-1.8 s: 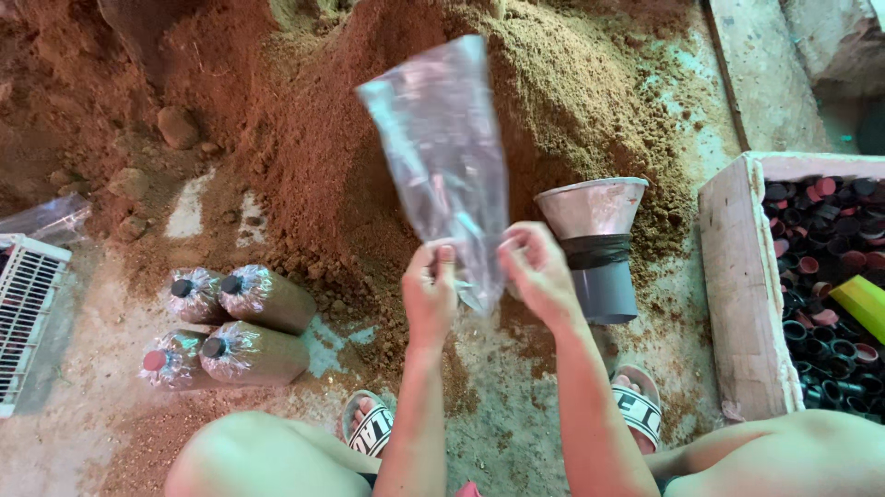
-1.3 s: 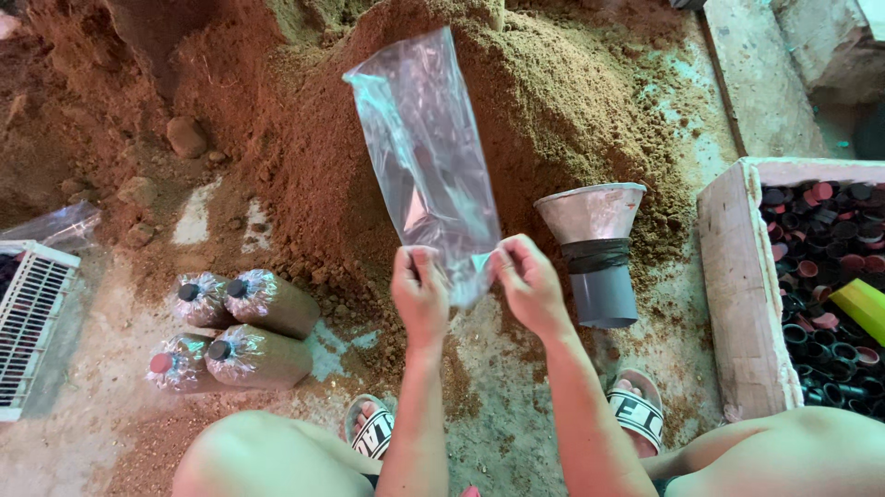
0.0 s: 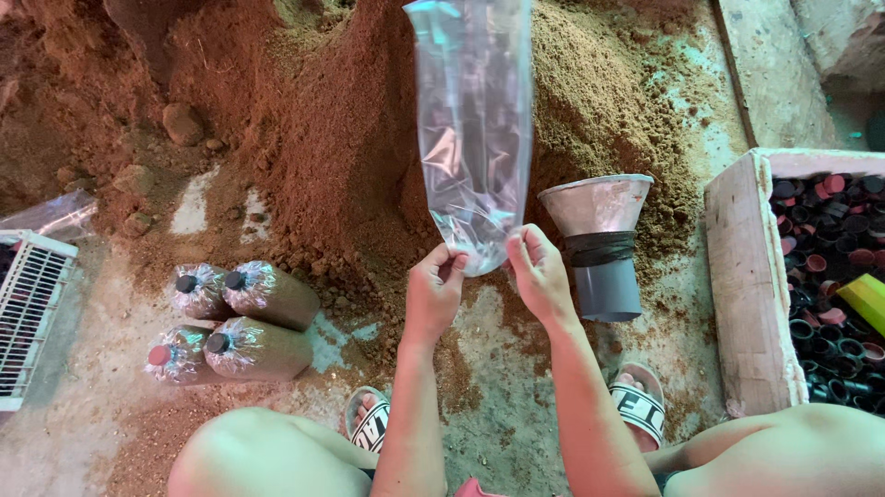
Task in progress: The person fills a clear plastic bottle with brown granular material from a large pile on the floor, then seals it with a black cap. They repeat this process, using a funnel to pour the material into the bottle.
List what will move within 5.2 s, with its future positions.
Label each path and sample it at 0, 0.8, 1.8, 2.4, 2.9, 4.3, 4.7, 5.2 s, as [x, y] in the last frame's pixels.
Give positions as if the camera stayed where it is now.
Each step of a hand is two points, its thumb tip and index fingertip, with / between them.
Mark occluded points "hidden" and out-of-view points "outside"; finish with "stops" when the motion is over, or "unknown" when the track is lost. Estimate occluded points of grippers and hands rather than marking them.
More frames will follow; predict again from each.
clear plastic bag: [474, 131] [446, 261] [474, 265] [507, 269] [509, 268] [491, 353] [496, 356] [497, 361]
metal funnel with taped gray spout: [599, 242] [599, 242] [599, 242] [599, 242] [599, 242] [594, 242] [602, 228] [599, 209]
left hand: [464, 254]/[469, 264] [384, 234]/[393, 227] [401, 252]/[392, 229] [419, 264]/[428, 283] [441, 281]/[436, 282] [483, 335]/[458, 319] [489, 340]/[467, 310] [496, 304]/[491, 276]
right hand: [513, 232]/[505, 254] [513, 301]/[524, 302] [505, 250]/[500, 245] [548, 242]/[546, 247] [546, 242]/[544, 250] [565, 299]/[622, 289] [561, 273]/[597, 287] [573, 263]/[585, 276]

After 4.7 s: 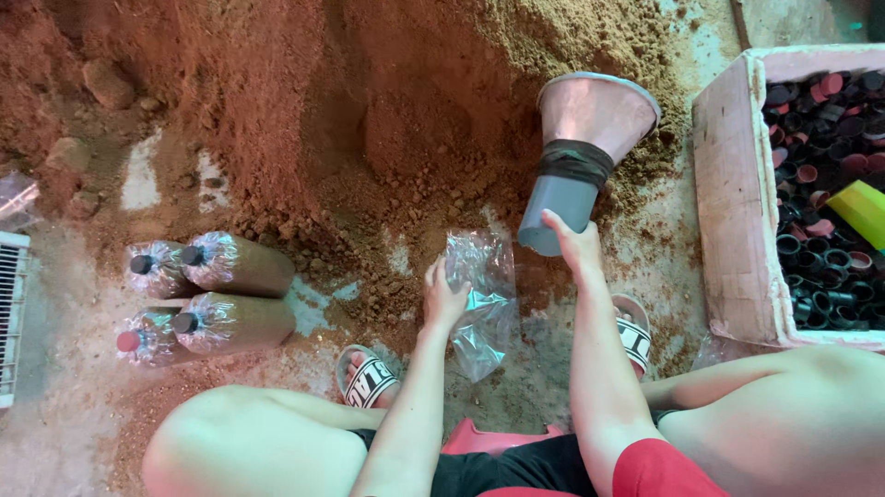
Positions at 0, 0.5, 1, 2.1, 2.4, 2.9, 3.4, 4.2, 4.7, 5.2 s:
clear plastic bag: [480, 301] [482, 306] [486, 331] [491, 336] [493, 324] [485, 321] [490, 321] [495, 324] [494, 320] [496, 313]
metal funnel with taped gray spout: [579, 156] [576, 134] [505, 144] [479, 170] [478, 162] [477, 162] [481, 162] [481, 162] [479, 157] [480, 155]
left hand: [472, 286]/[446, 258] [476, 249]/[469, 219] [483, 283]/[484, 278] [472, 259]/[469, 255] [457, 254]/[448, 250] [449, 248]/[449, 249] [456, 244]/[458, 248] [460, 240]/[458, 242] [459, 231]/[457, 238] [461, 229]/[462, 234]
right hand: [539, 210]/[578, 220] [551, 198]/[566, 210] [502, 217]/[519, 207] [479, 224]/[508, 224] [488, 215]/[506, 219] [515, 232]/[496, 239] [528, 224]/[517, 250] [518, 227]/[510, 247] [511, 218]/[512, 244] [515, 219]/[508, 238]

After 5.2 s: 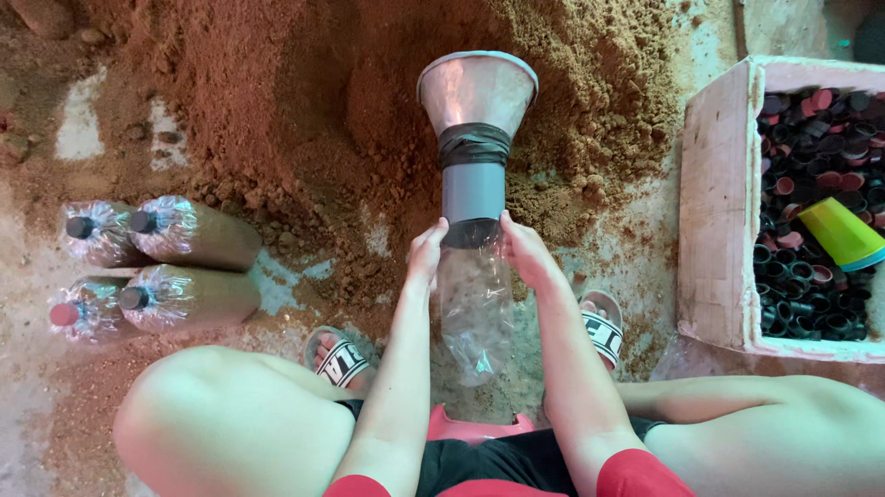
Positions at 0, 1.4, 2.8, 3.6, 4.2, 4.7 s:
clear plastic bag: [474, 306] [465, 306] [478, 315] [484, 378] [473, 363] [456, 322]
metal funnel with taped gray spout: [474, 141] [468, 147] [458, 160] [436, 266] [427, 237] [416, 199]
left hand: [444, 216]/[444, 221] [461, 208]/[446, 220] [477, 227]/[447, 223] [472, 329]/[444, 326] [459, 305]/[405, 275] [441, 266]/[397, 240]
right hand: [503, 212]/[493, 230] [481, 203]/[487, 223] [449, 219]/[470, 211] [449, 331]/[463, 310] [414, 297]/[460, 267] [406, 255]/[451, 228]

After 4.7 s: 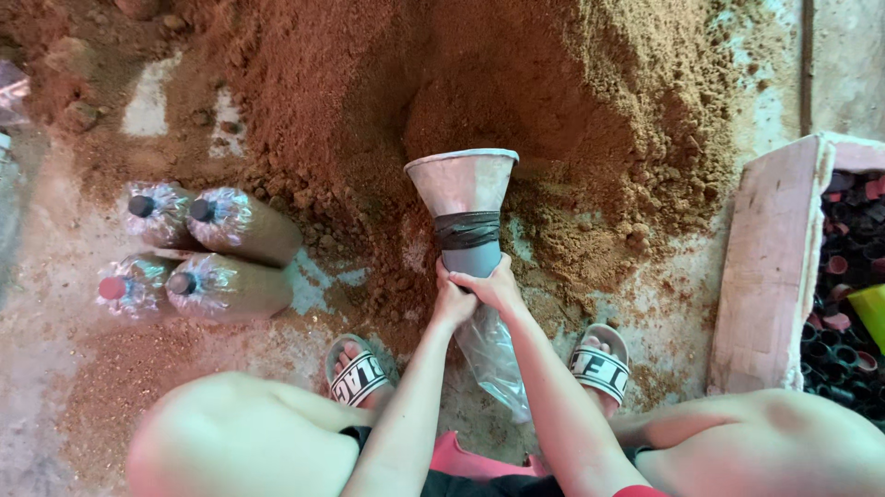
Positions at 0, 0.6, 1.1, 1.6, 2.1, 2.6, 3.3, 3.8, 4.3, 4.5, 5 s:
clear plastic bag: [489, 351] [484, 295] [481, 296] [481, 283] [479, 278] [485, 294] hidden hidden [512, 310] [505, 315] [504, 356]
metal funnel with taped gray spout: [466, 222] [460, 177] [458, 168] [462, 161] [463, 141] [482, 157] [490, 172] [525, 174] [524, 161] [514, 137] [567, 206]
left hand: [482, 292]/[440, 259] [470, 242]/[435, 214] [474, 239]/[437, 209] [477, 232]/[433, 196] [484, 225]/[426, 167] [500, 267]/[432, 194] [508, 268]/[483, 212] [516, 289]/[474, 212] [519, 282]/[485, 208] [529, 294]/[481, 195] [575, 364]/[523, 285]
right hand: [451, 276]/[495, 255] [444, 220]/[493, 203] [442, 218]/[482, 201] [442, 205]/[485, 180] [438, 203]/[489, 147] [448, 262]/[499, 187] [461, 289]/[488, 279] [470, 286]/[498, 231] [493, 282]/[498, 241] [508, 281]/[541, 177] [539, 310]/[537, 272]

